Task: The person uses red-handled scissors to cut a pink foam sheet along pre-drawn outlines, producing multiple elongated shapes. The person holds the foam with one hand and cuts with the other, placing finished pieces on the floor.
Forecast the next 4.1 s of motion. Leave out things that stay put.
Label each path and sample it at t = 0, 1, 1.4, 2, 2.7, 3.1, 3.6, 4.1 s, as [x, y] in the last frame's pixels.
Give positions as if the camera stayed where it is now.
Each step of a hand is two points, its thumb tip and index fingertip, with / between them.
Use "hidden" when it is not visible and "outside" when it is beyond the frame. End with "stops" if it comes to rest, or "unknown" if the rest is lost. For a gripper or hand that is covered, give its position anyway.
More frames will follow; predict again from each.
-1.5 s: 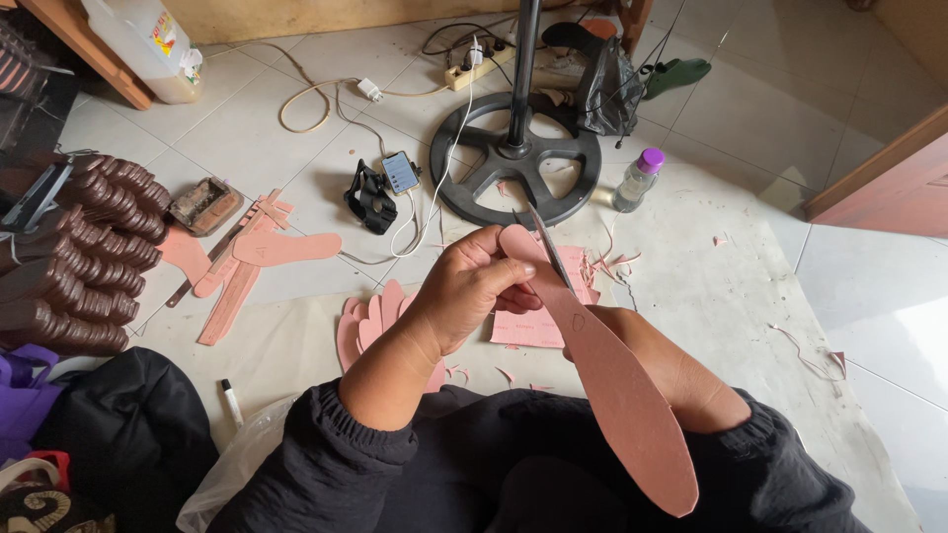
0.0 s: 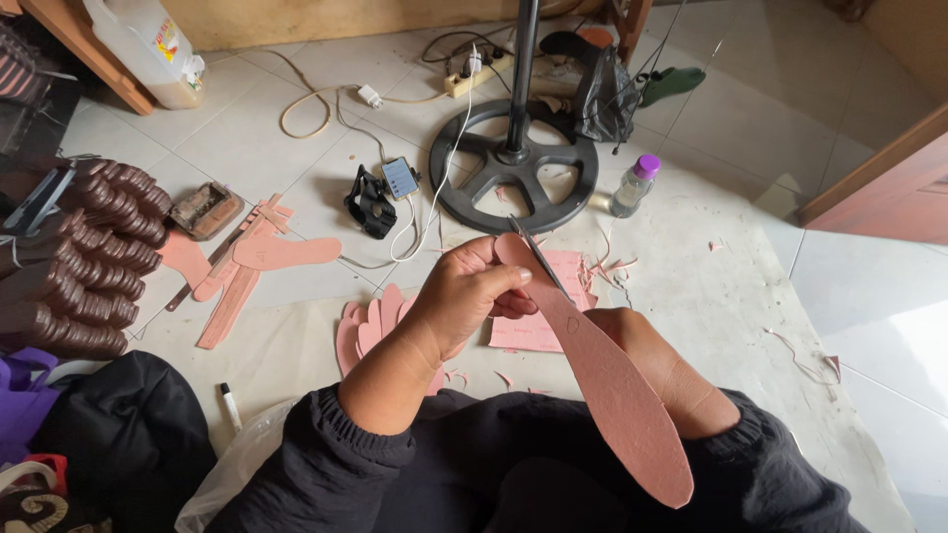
red-handled scissors: [551, 271] [546, 265] [574, 306] [605, 297] [675, 249] [708, 251] [659, 296] [715, 244]
elongated pink foam cutout: [604, 370] [606, 389] [559, 388] [531, 296] [569, 298] [430, 209] [390, 341] hidden
left hand: [521, 269]/[525, 270] [536, 282]/[539, 283] [532, 277]/[547, 278] [469, 220]/[467, 211] [496, 293]/[499, 292] [394, 259]/[395, 251] [374, 375]/[376, 369] [469, 186]/[452, 167]
right hand: [574, 365]/[591, 359] [571, 354]/[585, 357] [571, 336]/[564, 343] [558, 326]/[576, 324] [632, 261]/[648, 257] [661, 265]/[659, 273] [622, 324]/[644, 328] [671, 250]/[664, 268]

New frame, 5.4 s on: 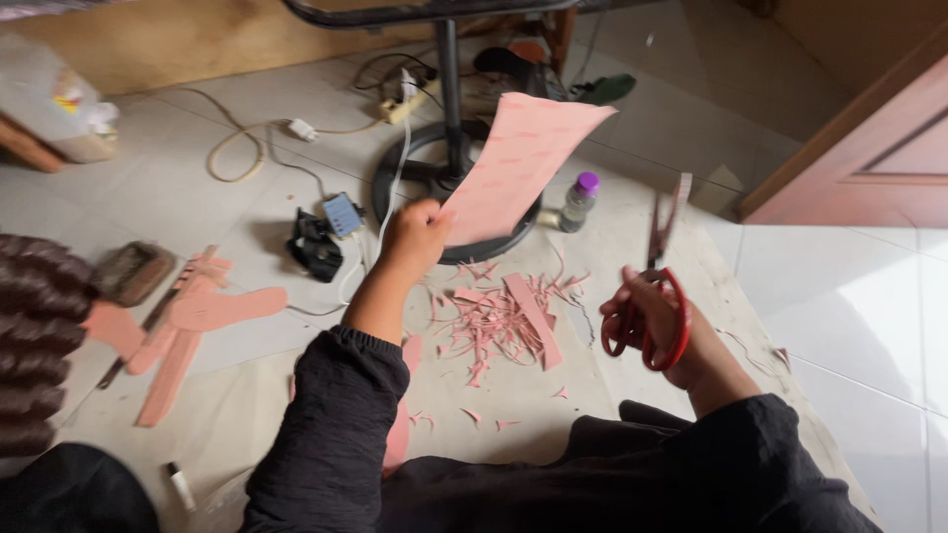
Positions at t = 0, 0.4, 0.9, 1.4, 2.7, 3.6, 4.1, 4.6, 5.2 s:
red-handled scissors: [655, 284] [664, 269] [671, 207] [647, 234] [661, 243] [526, 311] [530, 303] [534, 305] [542, 302]
pink foam sheet with outlines: [514, 166] [540, 300] [518, 210] [451, 151] [537, 152] [351, 182] [322, 196] [324, 222] [347, 250]
left hand: [456, 214]/[443, 224] [425, 242]/[467, 237] [459, 285]/[471, 256] [425, 248]/[432, 220] [448, 256]/[434, 263] [451, 247]/[463, 225] [471, 272]/[516, 286] [488, 288]/[534, 295] [502, 303]/[549, 319]
right hand: [628, 266]/[622, 299] [634, 268]/[606, 269] [615, 233]/[604, 210] [599, 242]/[594, 243] [598, 251]/[598, 236] [495, 336]/[497, 340] [502, 328]/[495, 334] [513, 330]/[507, 339] [518, 327]/[520, 342]

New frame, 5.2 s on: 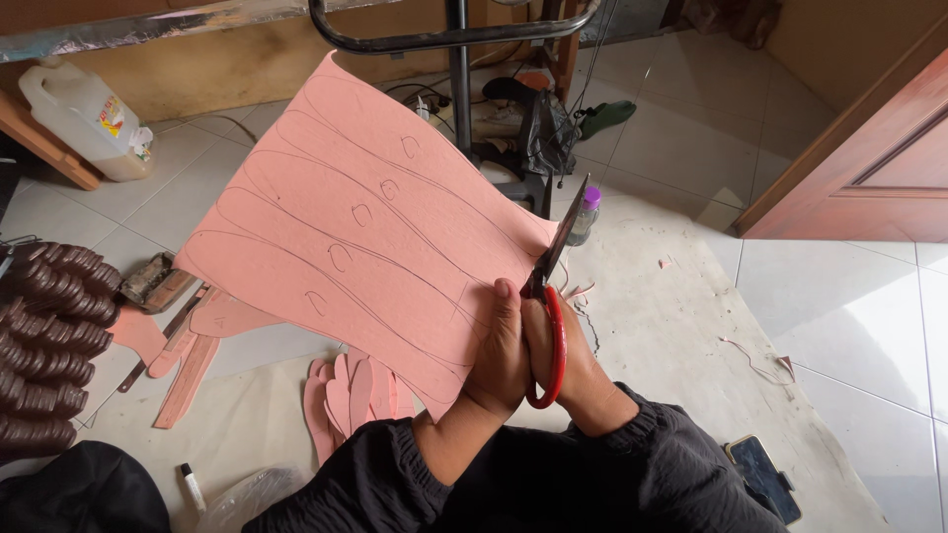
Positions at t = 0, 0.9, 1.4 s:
red-handled scissors: [542, 289] [548, 280] [621, 248]
pink foam sheet with outlines: [367, 231] [399, 237] [414, 150]
left hand: [504, 284]/[548, 304] [504, 283]/[555, 304] [456, 271]/[472, 271]
right hand: [520, 311]/[522, 327] [519, 307]/[531, 320] [596, 241]/[561, 252]

